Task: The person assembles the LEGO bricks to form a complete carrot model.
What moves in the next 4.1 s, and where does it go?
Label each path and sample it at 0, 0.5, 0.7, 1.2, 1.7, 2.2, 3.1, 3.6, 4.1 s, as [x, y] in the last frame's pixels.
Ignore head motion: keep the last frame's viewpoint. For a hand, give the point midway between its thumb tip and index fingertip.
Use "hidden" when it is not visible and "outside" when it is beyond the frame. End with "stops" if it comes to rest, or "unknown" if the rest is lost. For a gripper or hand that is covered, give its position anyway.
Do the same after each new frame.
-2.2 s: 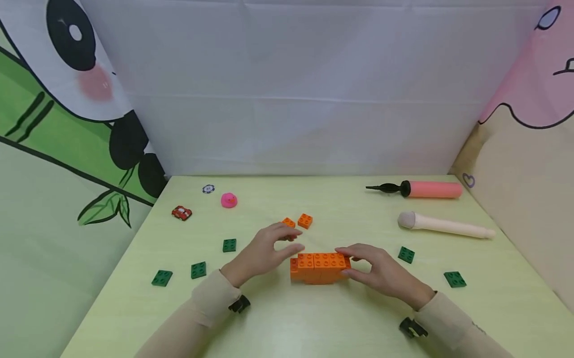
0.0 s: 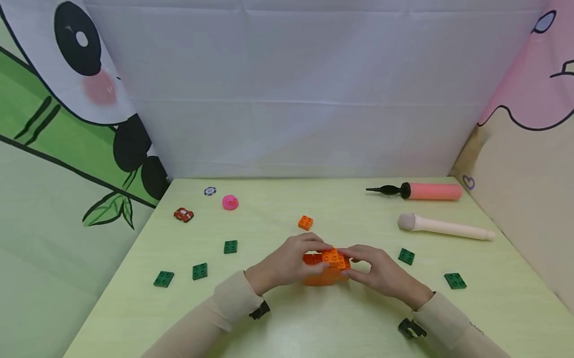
small orange LEGO brick: [306, 223] [306, 223] [306, 223] [306, 223] [307, 223] [306, 223] [313, 258] stops
left hand: [322, 257] [322, 258] [322, 259] [304, 219] [299, 220] [299, 223] [306, 258] [307, 259] [292, 256]

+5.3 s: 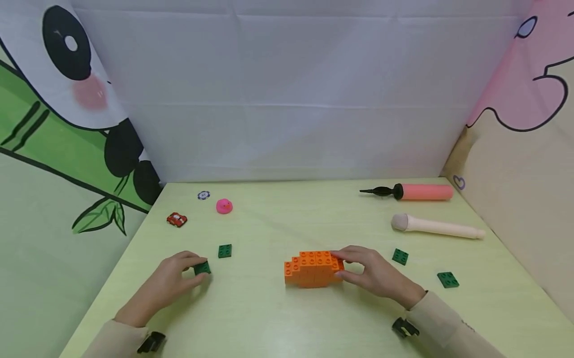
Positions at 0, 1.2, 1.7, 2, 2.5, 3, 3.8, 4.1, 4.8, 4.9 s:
green square LEGO plate: [202, 268] [298, 257] stops
green square LEGO plate: [225, 251] [225, 251] [225, 251] [225, 251] [225, 251] [224, 251] [293, 241] [313, 253] stops
left hand: [201, 267] [297, 258] [298, 259] [287, 256] [218, 253] [220, 252] [287, 242] [308, 254] stops

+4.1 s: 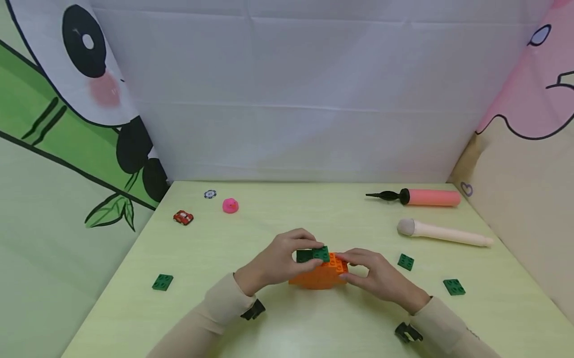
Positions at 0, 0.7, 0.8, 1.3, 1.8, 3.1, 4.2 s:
green square LEGO plate: [454, 287] [454, 287] [454, 287] [454, 287] [454, 287] [444, 272] [337, 258]
left hand: [314, 256] [314, 260] [314, 260] [305, 259] [298, 260] stops
right hand: [328, 265] [328, 265] [328, 265] [328, 264] [354, 259] [432, 274] [330, 260]

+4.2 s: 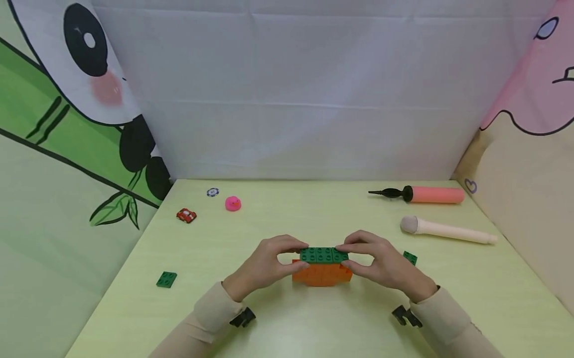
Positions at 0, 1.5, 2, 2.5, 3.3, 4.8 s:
green square LEGO plate: [410, 258] [409, 259] [389, 247] [350, 255] stops
left hand: [301, 257] [301, 257] [301, 257] [301, 257] [301, 256] [168, 273]
right hand: [333, 258] [397, 258] [378, 248] [341, 254] [336, 254] [335, 252]

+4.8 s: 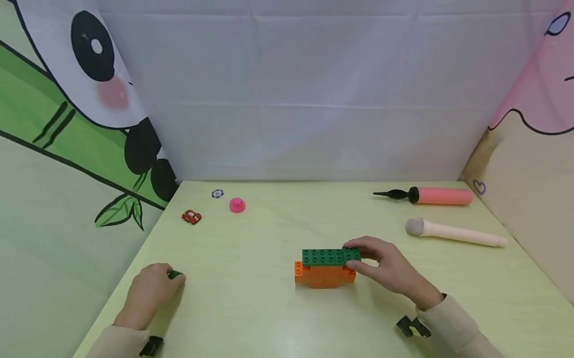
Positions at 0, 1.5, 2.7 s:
green square LEGO plate: [310, 258] [310, 258] [310, 238]
green square LEGO plate: [326, 258] [326, 258] [325, 237]
green square LEGO plate: [340, 258] [340, 258] [340, 237]
green square LEGO plate: [352, 255] [352, 255] [347, 232]
green square LEGO plate: [175, 274] [301, 257] [303, 233]
left hand: [172, 274] [302, 255] [295, 261]

